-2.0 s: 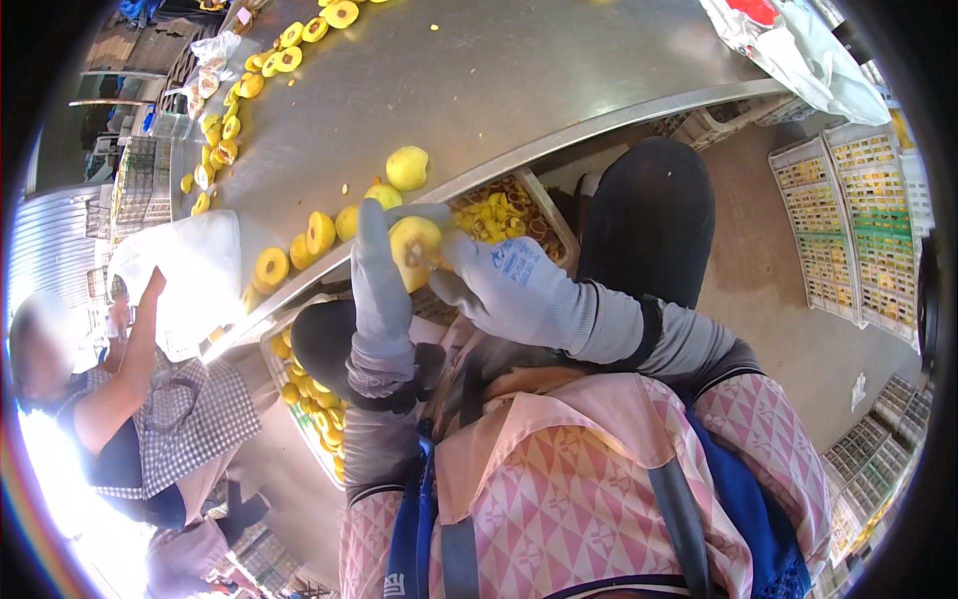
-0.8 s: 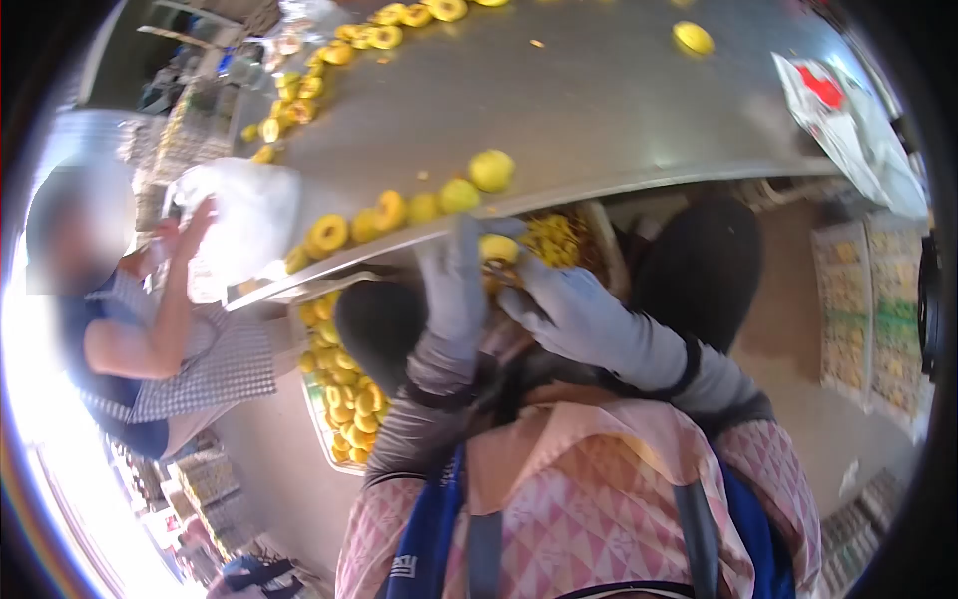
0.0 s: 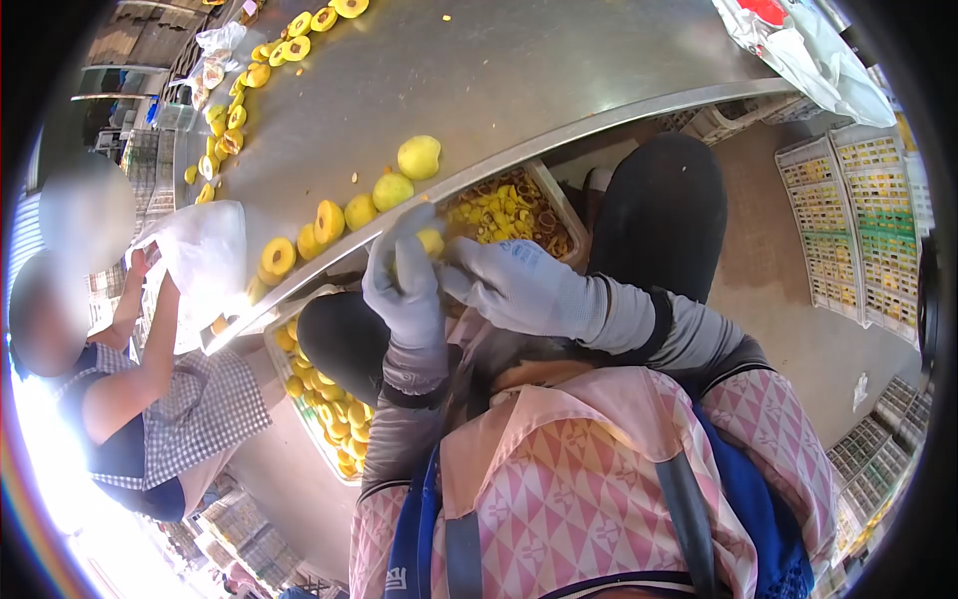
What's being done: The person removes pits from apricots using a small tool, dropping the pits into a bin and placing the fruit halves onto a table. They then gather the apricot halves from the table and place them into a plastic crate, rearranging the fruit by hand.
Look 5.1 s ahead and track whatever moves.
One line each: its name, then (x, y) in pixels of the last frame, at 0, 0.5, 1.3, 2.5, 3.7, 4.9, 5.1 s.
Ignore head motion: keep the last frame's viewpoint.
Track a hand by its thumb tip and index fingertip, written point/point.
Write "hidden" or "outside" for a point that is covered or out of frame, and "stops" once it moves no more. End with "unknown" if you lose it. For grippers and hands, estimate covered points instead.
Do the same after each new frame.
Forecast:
small pitting tool: (446, 266) (455, 263) (476, 249) (454, 216) (453, 234) (452, 253) (453, 253)
yellow apricot half: (428, 243) (414, 261) hidden hidden hidden hidden hidden
yellow-green apricot half: (419, 156) (419, 156) (416, 160) (426, 218) (432, 227) (439, 230) (445, 229)
left hand: (406, 235)/(418, 211) (395, 240)/(410, 221) (407, 180)/(407, 135) (420, 206)/(416, 174) (427, 209)/(433, 190) (394, 198)/(447, 199) (415, 208)/(451, 196)
right hand: (444, 282)/(457, 270) (460, 272)/(450, 271) (484, 274)/(486, 245) (461, 250)/(464, 213) (464, 267)/(464, 228) (459, 277)/(461, 266) (461, 280)/(457, 268)

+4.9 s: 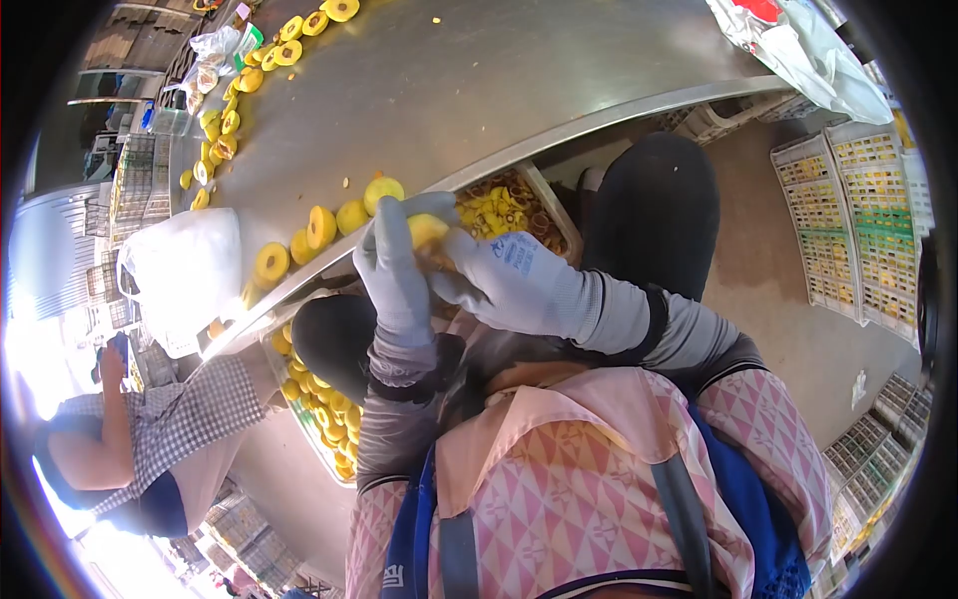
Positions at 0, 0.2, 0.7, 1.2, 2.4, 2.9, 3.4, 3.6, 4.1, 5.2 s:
small pitting tool: (439, 259) (440, 259) (444, 257) (456, 262) (430, 234) (430, 244) (436, 240) (438, 238) (444, 235) (451, 259)
yellow-green apricot half: (427, 235) (432, 234) (420, 245) (280, 392) hidden hidden hidden hidden hidden hidden
yellow-green apricot half: (383, 195) (383, 195) (383, 195) (383, 195) (398, 239) (407, 235) (416, 221) (414, 214) (377, 256) hidden
left hand: (379, 205)/(434, 204) (400, 215)/(437, 201) (375, 208)/(430, 204) (276, 396)/(284, 391) (340, 223)/(382, 187) (368, 217)/(402, 203) (394, 206)/(414, 194) (399, 198)/(415, 184) (337, 230)/(376, 218) (361, 214)/(342, 186)
right hand: (446, 282)/(448, 272) (447, 286)/(444, 274) (450, 270)/(443, 280) (453, 281)/(466, 270) (439, 261)/(440, 227) (438, 277)/(441, 253) (422, 256)/(419, 261) (425, 248)/(432, 237) (445, 250)/(446, 257) (456, 277)/(470, 254)

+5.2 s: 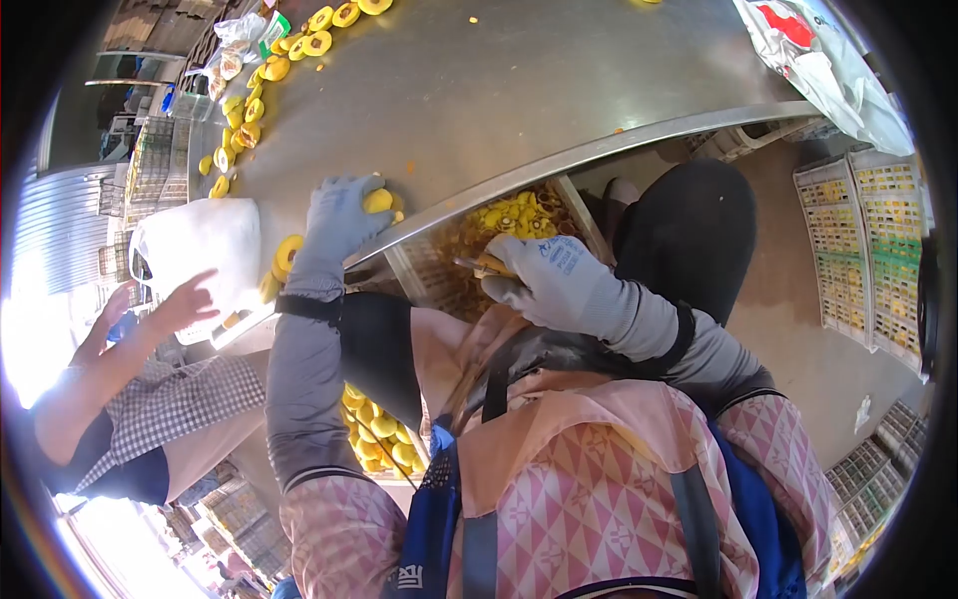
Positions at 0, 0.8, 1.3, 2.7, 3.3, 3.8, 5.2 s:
small pitting tool: (485, 265) (458, 244) (463, 269) (495, 289) (473, 282) (470, 285) outside
yellow apricot half: (377, 201) (426, 244) (440, 251) hidden hidden hidden hidden
yellow apricot half: (348, 219) (348, 219) (348, 219) (348, 219) (361, 218) (467, 165) (467, 165)
yellow apricot half: (289, 253) (289, 253) (289, 253) (289, 253) (289, 253) (309, 233) (402, 179)
left hand: (392, 212)/(374, 183) (376, 226)/(429, 192) (399, 213)/(458, 214) (303, 364)/(298, 369) (361, 220)/(352, 199) (322, 233)/(299, 225) (308, 71)/(297, 63)
right hand: (489, 284)/(503, 261) (472, 274)/(462, 220) (478, 284)/(477, 264) (501, 304)/(498, 278) (476, 300)/(479, 276) (472, 304)/(473, 279) outside

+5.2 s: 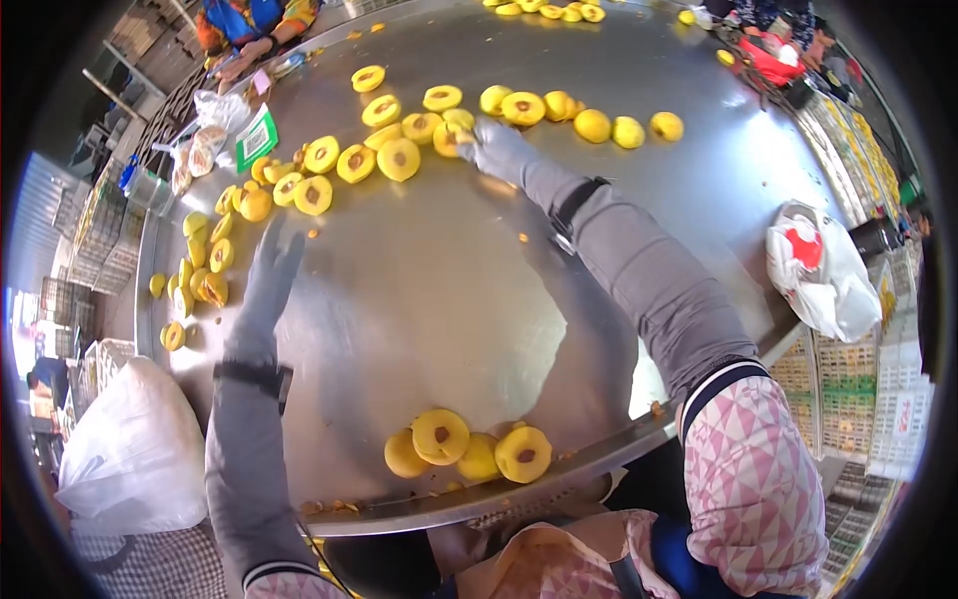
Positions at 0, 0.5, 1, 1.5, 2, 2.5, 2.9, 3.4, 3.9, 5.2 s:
small pitting tool: (465, 138) (380, 126) (477, 365) (633, 372) (618, 353) (550, 568) (534, 578) (531, 581) (527, 577) (535, 549)
yellow apricot half: hidden hidden (494, 387) (614, 408) (606, 386) (500, 568) (500, 575) (506, 570) (510, 567) outside
yellow apricot half: (313, 195) (357, 203) (422, 394) (433, 428) (423, 416) stops
yellow apricot half: (398, 159) (396, 163) (539, 394) (588, 430) stops
yellow apricot half: hidden hidden (449, 363) (537, 424) stops
left hand: (300, 242)/(284, 217) (332, 158)/(338, 146) (418, 366)/(435, 341) (439, 467)/(447, 431) (470, 594)/(478, 570) (471, 580)/(506, 545) (505, 581)/(502, 556) (486, 582)/(509, 551) (496, 576)/(515, 547) outside
right hand: (453, 151)/(464, 139) (367, 144)/(373, 127) (474, 402)/(470, 371) (638, 405)/(629, 366) (595, 400)/(601, 356) (544, 594)/(544, 569) (541, 595)/(550, 581) outside/(538, 584) (530, 595)/(536, 583) (542, 563)/(546, 542)

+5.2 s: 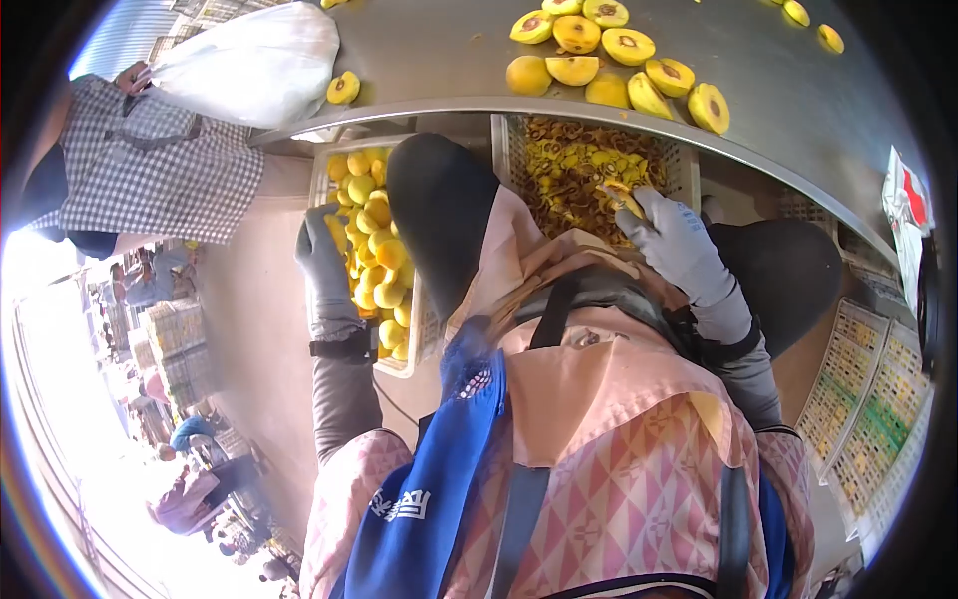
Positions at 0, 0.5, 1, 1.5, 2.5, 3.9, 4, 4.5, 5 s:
small pitting tool: (623, 196) (604, 203) hidden hidden (612, 214) (592, 214) (598, 213) (603, 197) (664, 193)
left hand: (315, 213)/(335, 206) (376, 216)/(340, 209) (362, 251)/(343, 243) (372, 268)/(344, 258) (408, 295)/(392, 277) (395, 272)/(377, 246) (397, 272)/(378, 247) (397, 62)/(400, 39) (554, 13)/outside
right hand: (623, 215)/(634, 203) (610, 216)/(622, 223) (575, 209)/(587, 205) (588, 201)/(593, 207) (620, 230)/(619, 230) (595, 232)/(598, 233) (593, 228)/(596, 226) (601, 214)/(612, 206) (660, 214)/(664, 202)

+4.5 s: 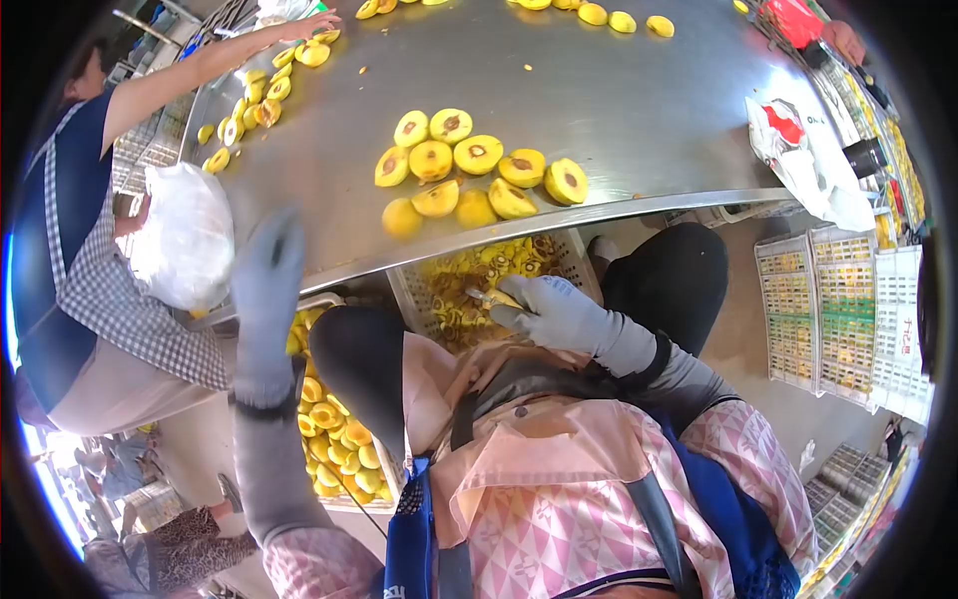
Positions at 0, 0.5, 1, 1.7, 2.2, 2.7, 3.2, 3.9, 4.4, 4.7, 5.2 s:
small pitting tool: (495, 298) (543, 274) (517, 232) (513, 229) (509, 236) (495, 220) (503, 251) (511, 287) (505, 286) (501, 284) (518, 221)
yellow apricot half: (412, 129) (410, 130) (456, 223) (485, 226) (487, 226) (484, 205) (505, 212) (262, 377) hidden hidden hidden
left hand: (292, 235)/(289, 211) (410, 136)/(419, 108) (464, 217)/(466, 194) (495, 214)/(473, 191) (477, 195)/(485, 200) (463, 174)/(488, 187) (487, 184)/(510, 196) (241, 359)/(254, 361) (236, 325)/(239, 330) (326, 182)/(315, 171) (412, 166)/(406, 146)
right hand: (498, 314)/(506, 302) (545, 295)/(547, 281) (521, 244)/(515, 246) (515, 261)/(522, 235) (512, 263)/(518, 242) (500, 241)/(500, 225) (513, 236)/(496, 253) (515, 299)/(521, 284) (506, 298)/(512, 280) (507, 301)/(518, 288) (520, 237)/(522, 228)

